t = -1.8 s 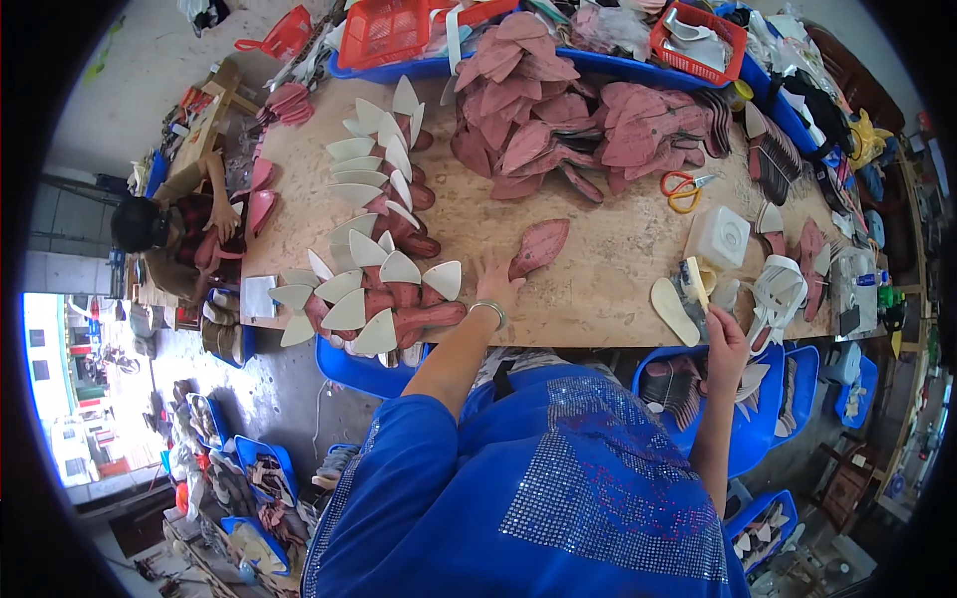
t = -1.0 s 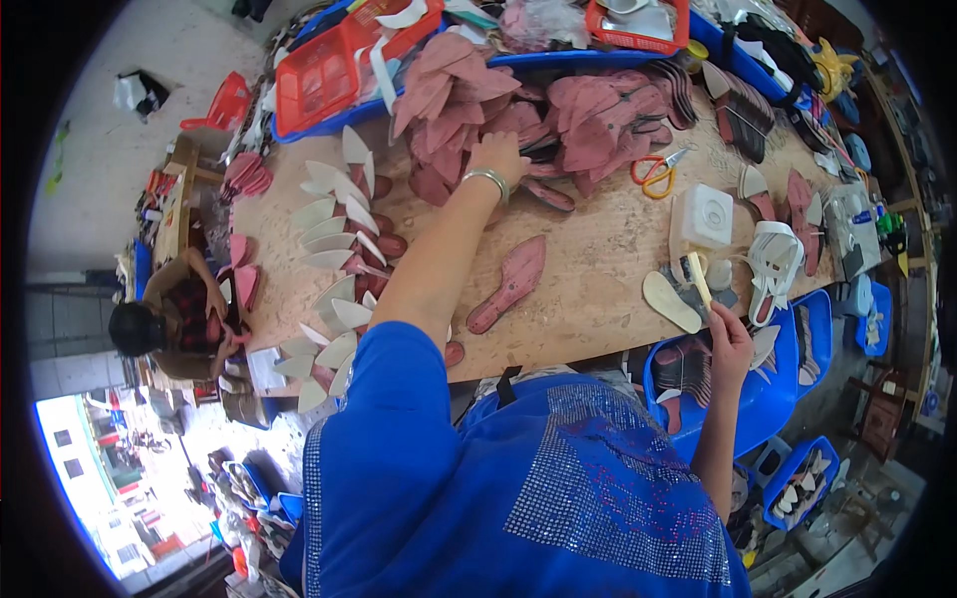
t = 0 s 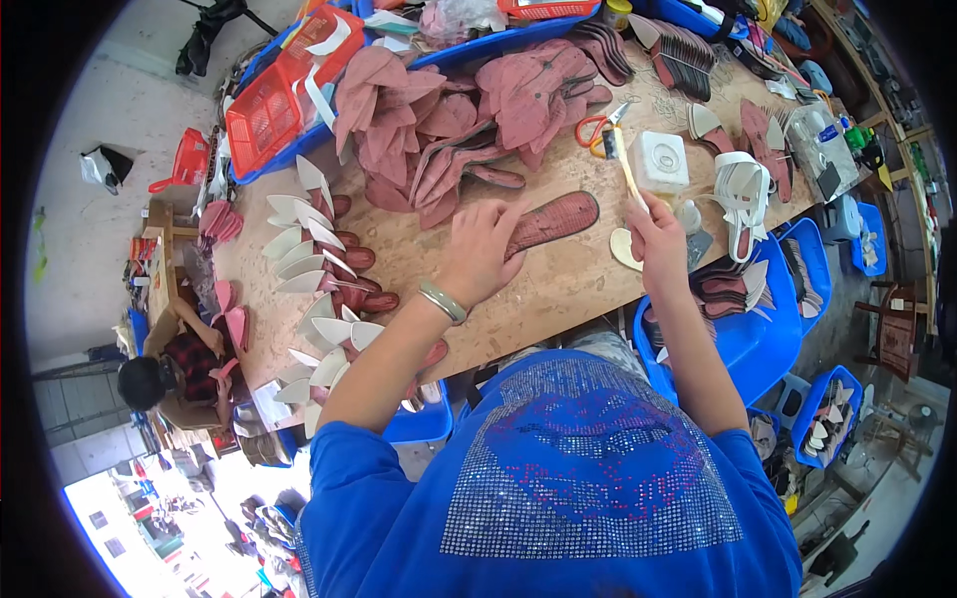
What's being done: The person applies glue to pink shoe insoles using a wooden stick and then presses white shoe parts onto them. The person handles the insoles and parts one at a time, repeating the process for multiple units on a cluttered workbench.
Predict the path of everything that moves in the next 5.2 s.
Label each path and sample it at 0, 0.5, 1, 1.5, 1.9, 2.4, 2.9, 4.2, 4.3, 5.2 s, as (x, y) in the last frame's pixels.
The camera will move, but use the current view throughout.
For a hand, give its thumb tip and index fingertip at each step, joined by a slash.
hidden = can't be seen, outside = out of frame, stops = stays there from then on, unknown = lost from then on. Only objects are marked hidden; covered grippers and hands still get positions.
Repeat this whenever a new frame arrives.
wooden-handled glue brush: (625, 161) (623, 179) (696, 221) (720, 246) (665, 192) (702, 225) (675, 175) (669, 227) (669, 230) (657, 251)
pink insole with dark-edged heel: (538, 226) (557, 245) (434, 170) (443, 157) stops
pink insole with white toe piece: hidden hidden hidden hidden (530, 116) (534, 106) (590, 235) (584, 251) (584, 256) (594, 254)
left hand: (521, 253)/(528, 199) (535, 276)/(550, 227) (460, 159)/(434, 113) (539, 99)/(525, 91) (555, 103)/(533, 99) (544, 94)/(542, 91) (560, 220)/(569, 214) (586, 282)/(582, 258) (586, 289)/(580, 266) (590, 306)/(569, 266)
right hand: (631, 204)/(630, 192) (633, 221)/(633, 205) (695, 254)/(695, 240) (714, 273)/(714, 262) (669, 229)/(667, 215) (703, 257)/(701, 244) (682, 214)/(676, 197) (674, 254)/(686, 236) (673, 251)/(684, 231) (672, 271)/(672, 262)

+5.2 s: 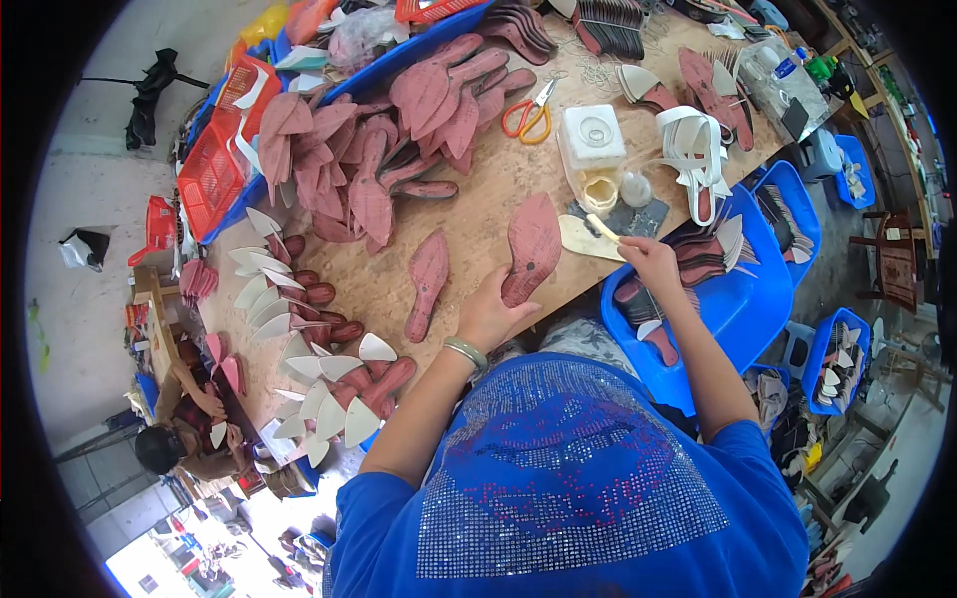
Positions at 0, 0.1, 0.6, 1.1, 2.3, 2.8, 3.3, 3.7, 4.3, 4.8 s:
wooden-handled glue brush: (606, 232) (598, 229) (580, 198) (561, 216) (522, 231) (489, 232) (533, 176) (559, 185) (580, 197) (580, 193)
pink insole with white toe piece: (531, 251) (530, 249) (522, 265) (502, 281) (447, 266) (464, 268) (442, 272) (420, 293) stops
left hand: (535, 306)/(508, 268) (531, 302)/(505, 265) (516, 316)/(494, 277) (500, 329)/(479, 295) (446, 286)/(474, 284) (469, 286)/(491, 281) (458, 288)/(479, 281) (445, 309)/(457, 299) (449, 298)/(413, 313) (449, 301)/(416, 312)
right hand: (625, 251)/(625, 240) (625, 254)/(622, 246) (604, 222)/(601, 211) (583, 236)/(583, 228) (562, 261)/(557, 245) (522, 245)/(510, 236) (554, 198)/(552, 187) (580, 206)/(580, 192) (604, 223)/(603, 210) (604, 220)/(603, 207)

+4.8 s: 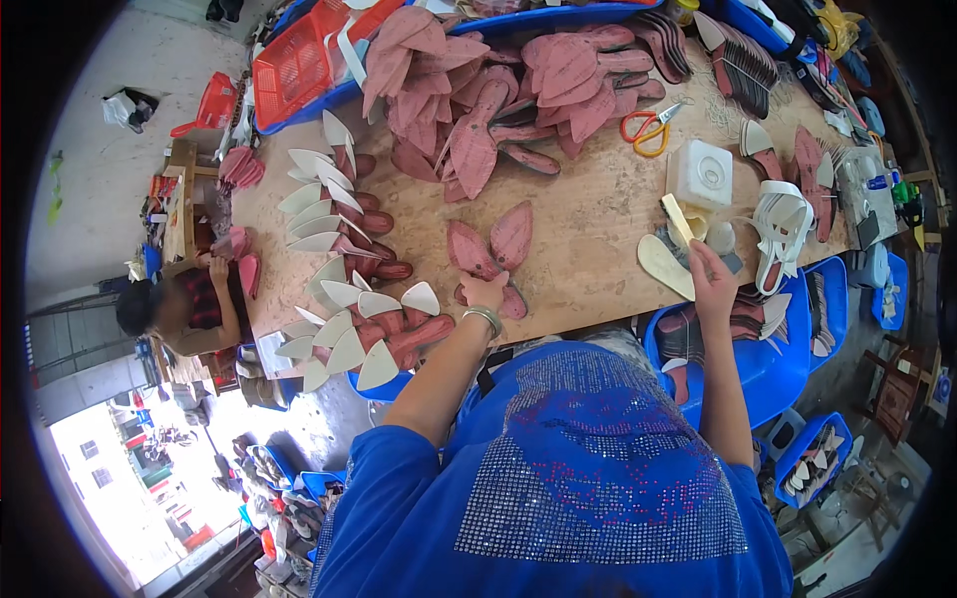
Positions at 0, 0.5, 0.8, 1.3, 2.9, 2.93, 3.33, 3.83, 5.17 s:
wooden-handled glue brush: (680, 223) (668, 217) (680, 220) (706, 252) (731, 158) (730, 151) (697, 133) (604, 290) (668, 238)
pink insole with white toe piece: hidden hidden hidden hidden (593, 85) (600, 87) (604, 158) (559, 252) (577, 242)
pair of pink insoles with white toe pieces: hidden hidden hidden hidden (610, 120) (619, 123) (640, 199) (618, 253) (599, 226)
left hand: (505, 274)/(466, 273) (502, 273)/(459, 278) (482, 280)/(470, 278) (504, 120)/(475, 106) (602, 114)/(563, 82) (606, 131)/(567, 93) (586, 225)/(553, 167) (533, 257)/(572, 253) (590, 281)/(566, 237)
right hand: (693, 257)/(695, 245) (681, 250)/(685, 237) (691, 253)/(694, 240) (711, 291)/(715, 279) (711, 197)/(717, 180) (713, 191)/(718, 175) (670, 215)/(675, 196) (621, 336)/(614, 330) (646, 260)/(646, 261)

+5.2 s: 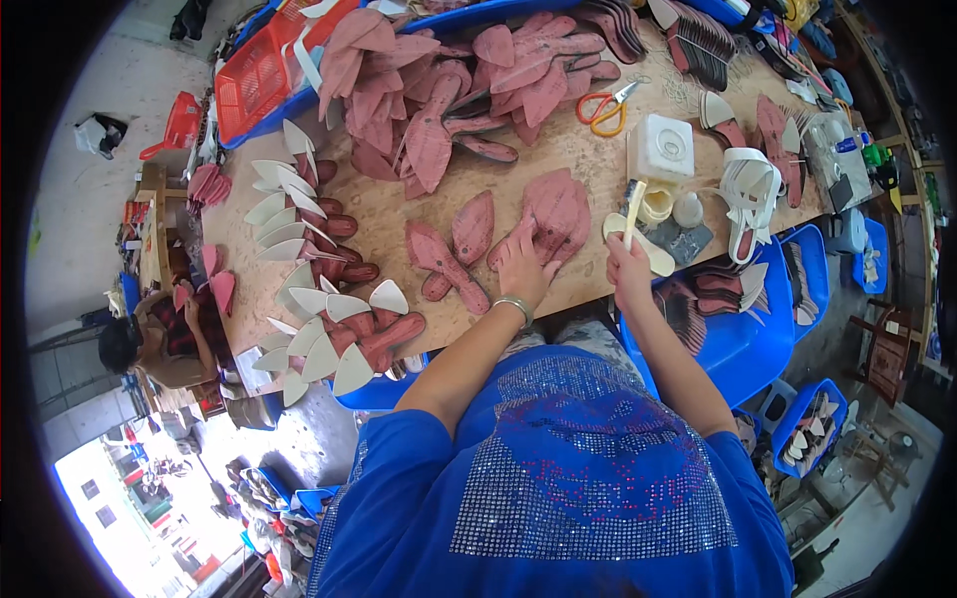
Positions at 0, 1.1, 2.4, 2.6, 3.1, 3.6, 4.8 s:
wooden-handled glue brush: (632, 214) (593, 197) (669, 224) (647, 235) (569, 236) (616, 159) (666, 209)
pink insole with white toe piece: (541, 227) (521, 224) (572, 253) (569, 251) (556, 254) (525, 244) (553, 241)
left hand: (558, 265)/(530, 223) (506, 222)/(532, 231) (560, 265)/(581, 271) (563, 262)/(583, 266) (550, 274)/(571, 286) (511, 262)/(553, 271) (540, 292)/(513, 245)
right hand: (611, 238)/(612, 239) (574, 222)/(573, 223) (677, 250)/(679, 246) (663, 268)/(665, 255) (610, 252)/(604, 241) (630, 195)/(630, 175) (674, 221)/(674, 225)

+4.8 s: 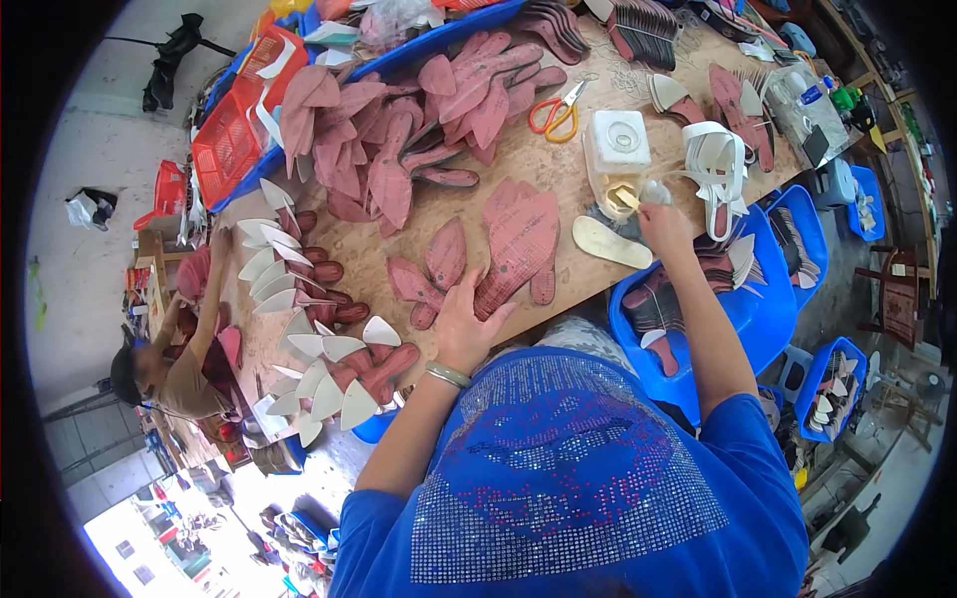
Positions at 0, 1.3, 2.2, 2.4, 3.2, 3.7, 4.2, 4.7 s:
wooden-handled glue brush: (632, 202) (543, 212) (558, 241) (550, 234) (576, 239) (578, 237) (585, 241) (585, 243)
pink insole with white toe piece: (516, 256) (496, 275) (497, 301) (475, 304) (431, 284) (474, 298) (463, 298) (458, 292)
left hand: (511, 307)/(479, 267) (487, 324)/(466, 289) (493, 353)/(468, 322) (482, 347)/(448, 320) (457, 316)/(426, 308) (461, 324)/(447, 301) (435, 317)/(437, 293) (443, 320)/(432, 293)
right hand: (643, 212)/(644, 216) (572, 232)/(568, 221) (582, 253)/(579, 244) (576, 248)/(576, 236) (600, 257)/(599, 244) (603, 258)/(601, 245) (609, 263)/(607, 249) (608, 266)/(607, 251)

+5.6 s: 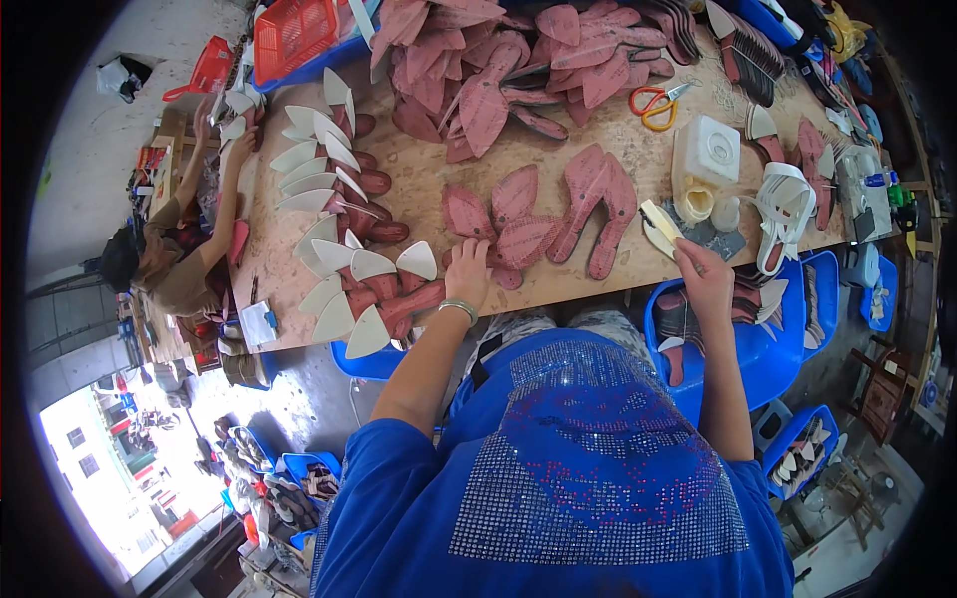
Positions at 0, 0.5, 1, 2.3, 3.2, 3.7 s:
wooden-handled glue brush: (664, 227) (664, 220) (720, 224) (715, 191) (706, 182) (649, 202)
pink insole with white toe piece: (516, 245) (519, 247) (504, 213) (518, 238) (510, 238) (510, 232)
left hand: (490, 272)/(487, 242) (496, 275)/(489, 246) (499, 241)/(514, 224) (508, 257)/(527, 254) (499, 258)/(505, 246) (515, 254)/(508, 238)
right hand: (681, 255)/(683, 241) (680, 247)/(684, 234) (733, 244)/(736, 236) (739, 209)/(733, 199) (709, 210)/(691, 195) (628, 229)/(615, 222)

